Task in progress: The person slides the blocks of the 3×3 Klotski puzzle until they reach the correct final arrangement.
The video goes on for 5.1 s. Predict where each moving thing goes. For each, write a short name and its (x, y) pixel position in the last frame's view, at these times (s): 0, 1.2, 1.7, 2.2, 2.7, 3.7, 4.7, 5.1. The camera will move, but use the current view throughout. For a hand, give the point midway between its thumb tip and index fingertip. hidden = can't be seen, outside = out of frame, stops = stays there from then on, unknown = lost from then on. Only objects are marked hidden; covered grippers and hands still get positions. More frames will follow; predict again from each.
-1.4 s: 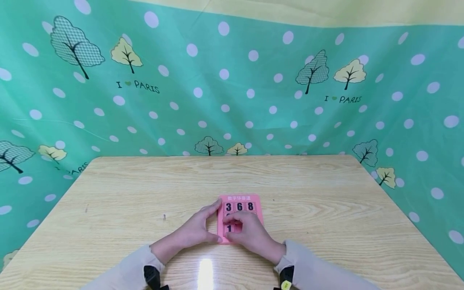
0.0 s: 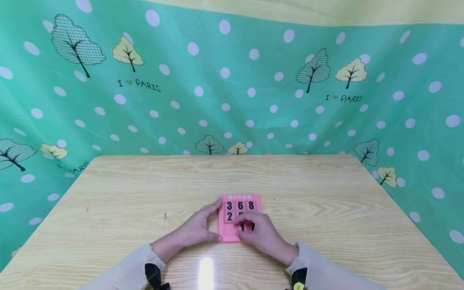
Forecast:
pink number 2 tile: (230, 216) (230, 216) (230, 217) (229, 217) (230, 220) (230, 227) stops
right hand: (232, 232) (231, 217) (232, 217) (232, 219) (232, 220) (232, 227) (234, 212) (232, 206)

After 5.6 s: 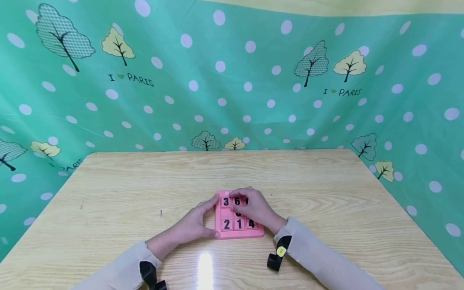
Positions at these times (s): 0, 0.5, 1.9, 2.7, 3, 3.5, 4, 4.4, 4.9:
pink number 3 tile: (225, 201) (225, 206) (226, 213) stops
pink number 6 tile: (237, 201) (237, 201) (237, 202) (236, 202) (234, 202) (228, 202) stops
right hand: (227, 202) (227, 207) (240, 203) (238, 202) (236, 202) (229, 201) (226, 203) (225, 203) (245, 200)

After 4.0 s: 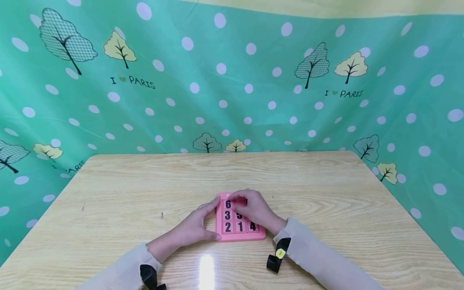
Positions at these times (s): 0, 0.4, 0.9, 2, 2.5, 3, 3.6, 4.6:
pink number 8 tile: (249, 203) (249, 203) (249, 203) (248, 203) (241, 204) stops
pink number 7 tile: (251, 215) (251, 215) (251, 215) (251, 215) (251, 215) (251, 215) (251, 215) (249, 204)
right hand: (227, 205) (225, 205) (246, 202) (249, 204) (242, 204) (240, 205) (251, 214) (250, 206)

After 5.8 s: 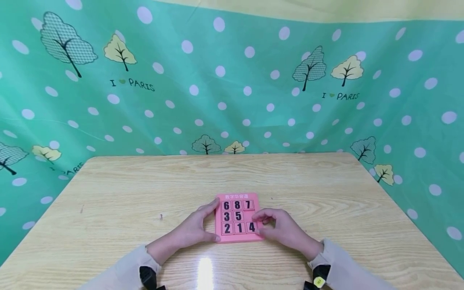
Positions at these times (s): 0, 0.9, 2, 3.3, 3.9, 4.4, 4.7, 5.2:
pink number 1 tile: (240, 228) (240, 228) (240, 228) (240, 227) (249, 226) (252, 226) (252, 227) hidden
pink number 4 tile: (252, 227) (251, 223) (249, 215) hidden hidden (249, 213) stops
right hand: (251, 227) (250, 224) (245, 219) (230, 230) (240, 228) (241, 229) (230, 230) (220, 230)

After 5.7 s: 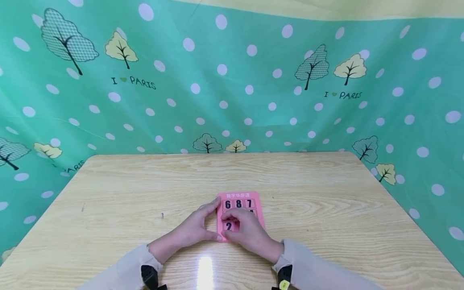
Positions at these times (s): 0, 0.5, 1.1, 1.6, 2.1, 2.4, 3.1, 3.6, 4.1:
pink number 2 tile: (228, 226) (232, 227) (240, 226) stops
pink number 3 tile: (228, 216) (228, 216) (228, 216) (228, 216) (228, 216) (228, 216) (227, 218) (228, 225) (228, 228)
right hand: (219, 229) (221, 229) (229, 229) (229, 229) (224, 221) (225, 218) (224, 221) (225, 229) (226, 231)

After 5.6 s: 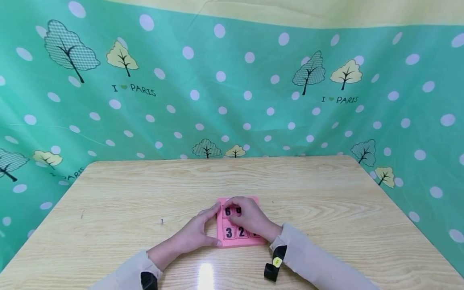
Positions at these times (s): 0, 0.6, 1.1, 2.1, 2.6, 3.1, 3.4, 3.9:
pink number 8 tile: (239, 210) (239, 210) (239, 210) (239, 209) (236, 209) (229, 209) stops
right hand: (222, 214) (223, 222) (238, 209) (240, 209) (238, 209) (231, 210) (230, 210) (239, 208)

